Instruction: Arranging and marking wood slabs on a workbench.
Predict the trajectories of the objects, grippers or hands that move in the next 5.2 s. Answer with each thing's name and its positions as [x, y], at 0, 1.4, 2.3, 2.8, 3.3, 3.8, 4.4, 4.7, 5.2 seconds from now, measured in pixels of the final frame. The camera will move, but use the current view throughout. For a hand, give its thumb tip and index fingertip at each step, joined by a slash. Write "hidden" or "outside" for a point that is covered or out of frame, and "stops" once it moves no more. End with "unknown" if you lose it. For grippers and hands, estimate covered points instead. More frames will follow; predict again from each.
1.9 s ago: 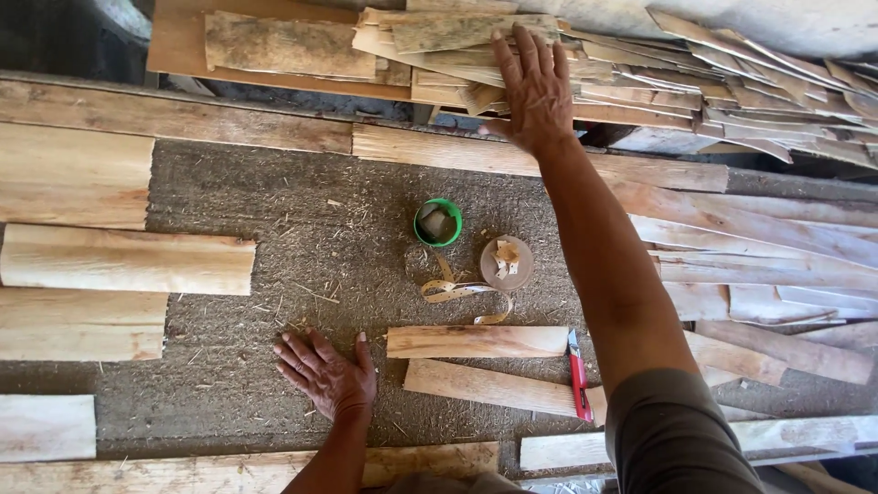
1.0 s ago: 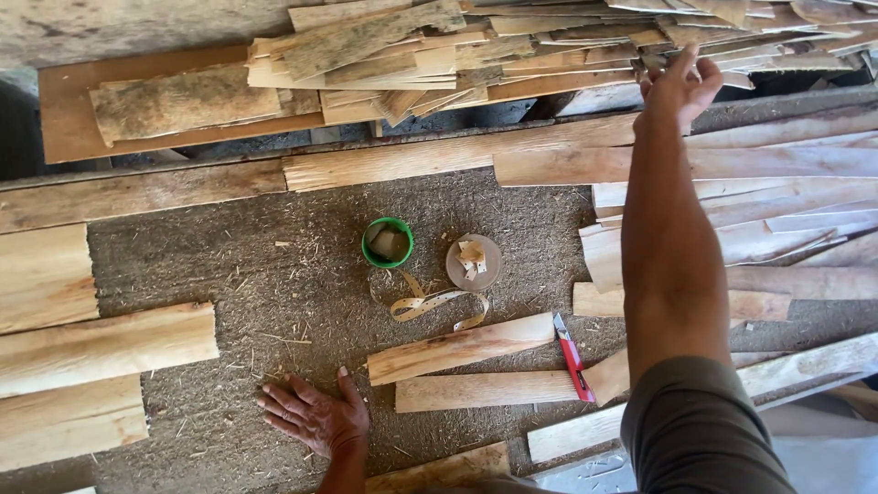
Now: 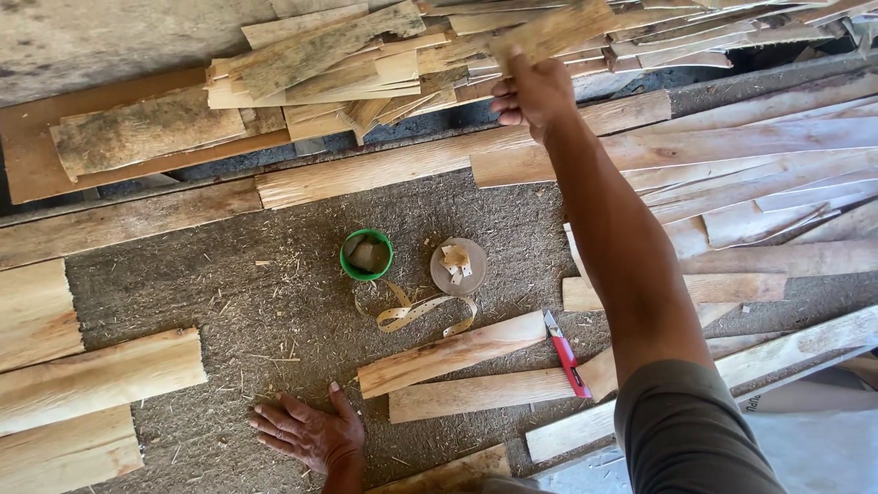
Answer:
short brownish veneer offcut: [551, 34] [451, 96] stops
wide veneer piece with dark knot: hidden [663, 32] [525, 53] [507, 64] [459, 60] stops
wide yellowish veneer sheet: hidden hidden hidden hidden hidden [405, 54] [397, 33] [334, 44] [350, 65]
right hand: [510, 48]/[501, 80] [617, 47]/[600, 52] [449, 81]/[440, 96] [442, 84]/[437, 133] [462, 23]/[472, 29] [358, 95]/[358, 89] [347, 53]/[350, 56] [277, 93]/[264, 61] [513, 32]/[524, 24]

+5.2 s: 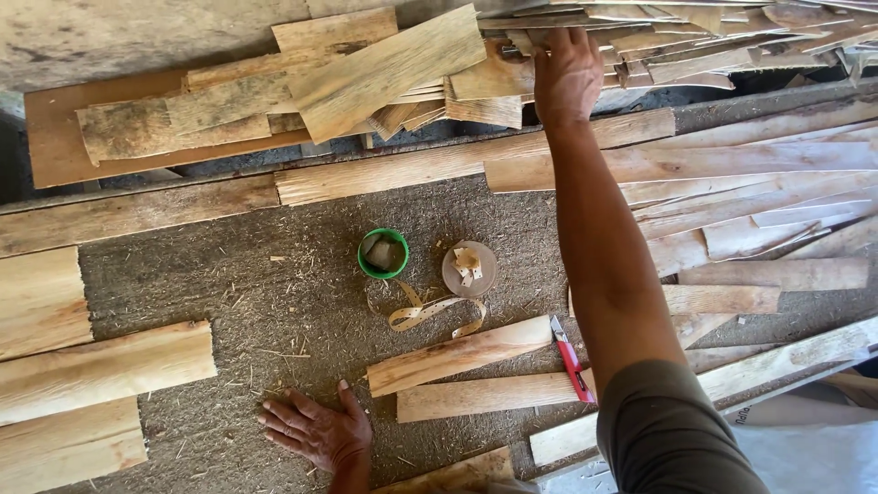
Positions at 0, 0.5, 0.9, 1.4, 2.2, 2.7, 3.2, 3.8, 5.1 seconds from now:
right hand: [535, 50]/[547, 43] [528, 51]/[557, 39] [550, 54]/[556, 57] [572, 50]/[570, 52] [622, 20]/[632, 23] [440, 37]/[422, 5] [480, 55]/[496, 26] [638, 42]/[652, 23] [627, 54]/[621, 61]

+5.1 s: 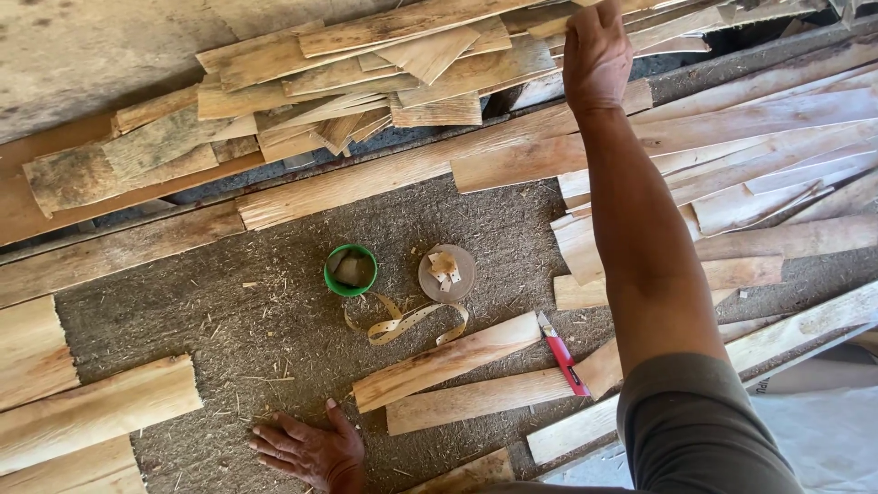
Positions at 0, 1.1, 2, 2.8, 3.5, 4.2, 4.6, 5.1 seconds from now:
medium tan veneer strip: [418, 19] [443, 15] [432, 13] [428, 18] [410, 46] [410, 46] [410, 46] hidden
left hand: [327, 400]/[267, 414] [327, 400]/[270, 412] [325, 397]/[268, 410] [325, 395]/[269, 407] [319, 396]/[264, 409] [313, 397]/[265, 407] [317, 409]/[269, 420] [316, 427]/[276, 407]
right hand: [584, 20]/[578, 29] [328, 51]/[336, 59] [334, 57]/[324, 49] [346, 85]/[330, 76] [462, 185]/[455, 174] [483, 402]/[477, 395] [464, 468]/[458, 460] outside

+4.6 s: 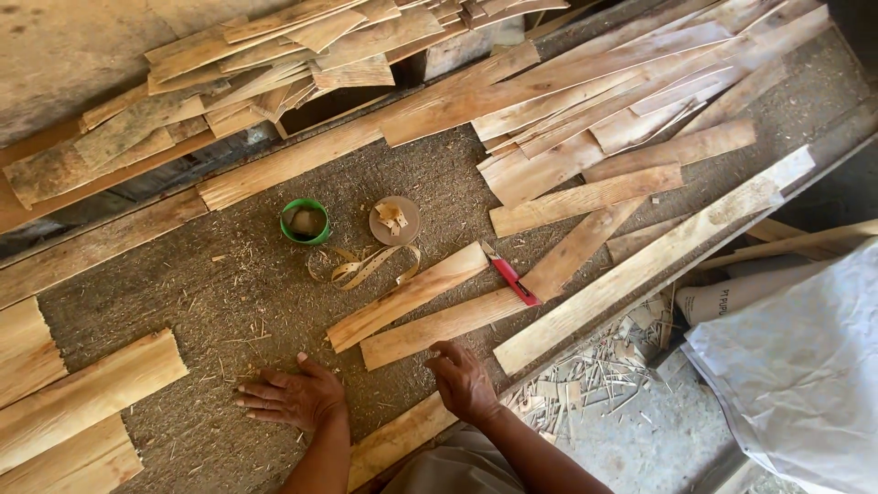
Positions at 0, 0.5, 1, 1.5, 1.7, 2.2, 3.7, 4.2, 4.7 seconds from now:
left hand: [297, 353]/[255, 374] [296, 363]/[260, 362] [297, 450]/[329, 394] [287, 487]/[349, 431] outside/[336, 461] outside/[351, 493] [426, 405]/[388, 381] [434, 406]/[383, 392] [437, 398]/[384, 389]
right hand: [438, 373]/[429, 364] [443, 442]/[434, 431] outside outside outside [472, 365]/[469, 353] [574, 139]/[582, 130] [579, 116]/[585, 109] [562, 109]/[572, 94]

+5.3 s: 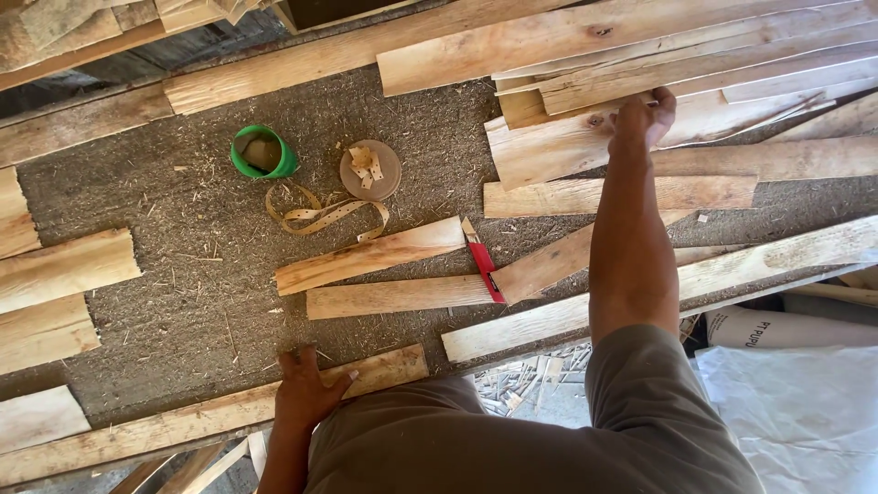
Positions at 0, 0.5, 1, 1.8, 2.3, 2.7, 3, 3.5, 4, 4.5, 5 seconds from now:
long pale veneer strip with knots: [583, 32] [583, 32] [583, 32] [628, 103] hidden outside outside outside outside outside outside
left hand: [354, 374]/[310, 348] [354, 376]/[310, 349] [355, 377]/[313, 351] [354, 375]/[314, 343] [337, 344]/[305, 334] [184, 361]/[195, 329] [128, 397]/[137, 373] [92, 399]/[106, 378] [79, 392]/[96, 363] [54, 406]/[87, 366] [138, 382]/[150, 370]
right hand: [633, 86]/[654, 84] [578, 78]/[566, 32] [535, 61]/[514, 38] [531, 57]/[521, 39] [485, 188]/[436, 171] [296, 335]/[256, 329] [226, 408]/[191, 378] [271, 398]/[216, 361] [268, 392]/[220, 357] [265, 406]/[222, 366] [239, 416]/[196, 381]

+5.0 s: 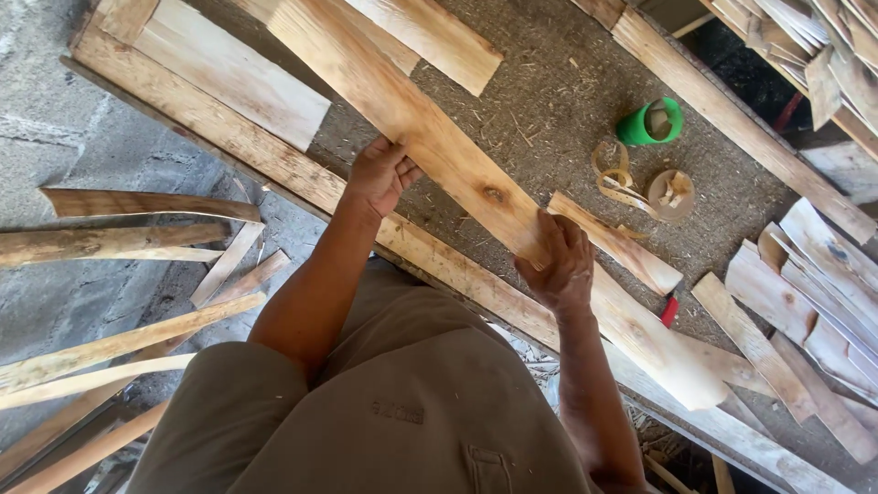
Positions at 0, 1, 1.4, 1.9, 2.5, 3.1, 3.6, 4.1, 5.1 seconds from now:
long pale veneer strip with knots: [510, 213] [820, 413] [767, 385] [749, 296] [659, 264] [584, 246] [623, 245] [619, 235] [651, 183]
red utility knife: [669, 310] [669, 310] [669, 310] [669, 310] [669, 310] [669, 310] [669, 310] [670, 310] [608, 272]
left hand: [404, 136]/[410, 135] [476, 237]/[466, 196] [513, 255]/[508, 226] [474, 229]/[473, 220] [417, 147]/[417, 141] [403, 113]/[403, 100] [406, 103]/[409, 92] [403, 107]/[402, 91] [368, 72]/[370, 62]
right hand: [515, 259]/[543, 210] [854, 429]/[860, 410] [872, 373]/[867, 356] [863, 333]/[861, 331] [656, 281]/[653, 281] [588, 275]/[584, 276] [647, 314]/[658, 310] [655, 314]/[671, 314] [582, 281]/[629, 252]

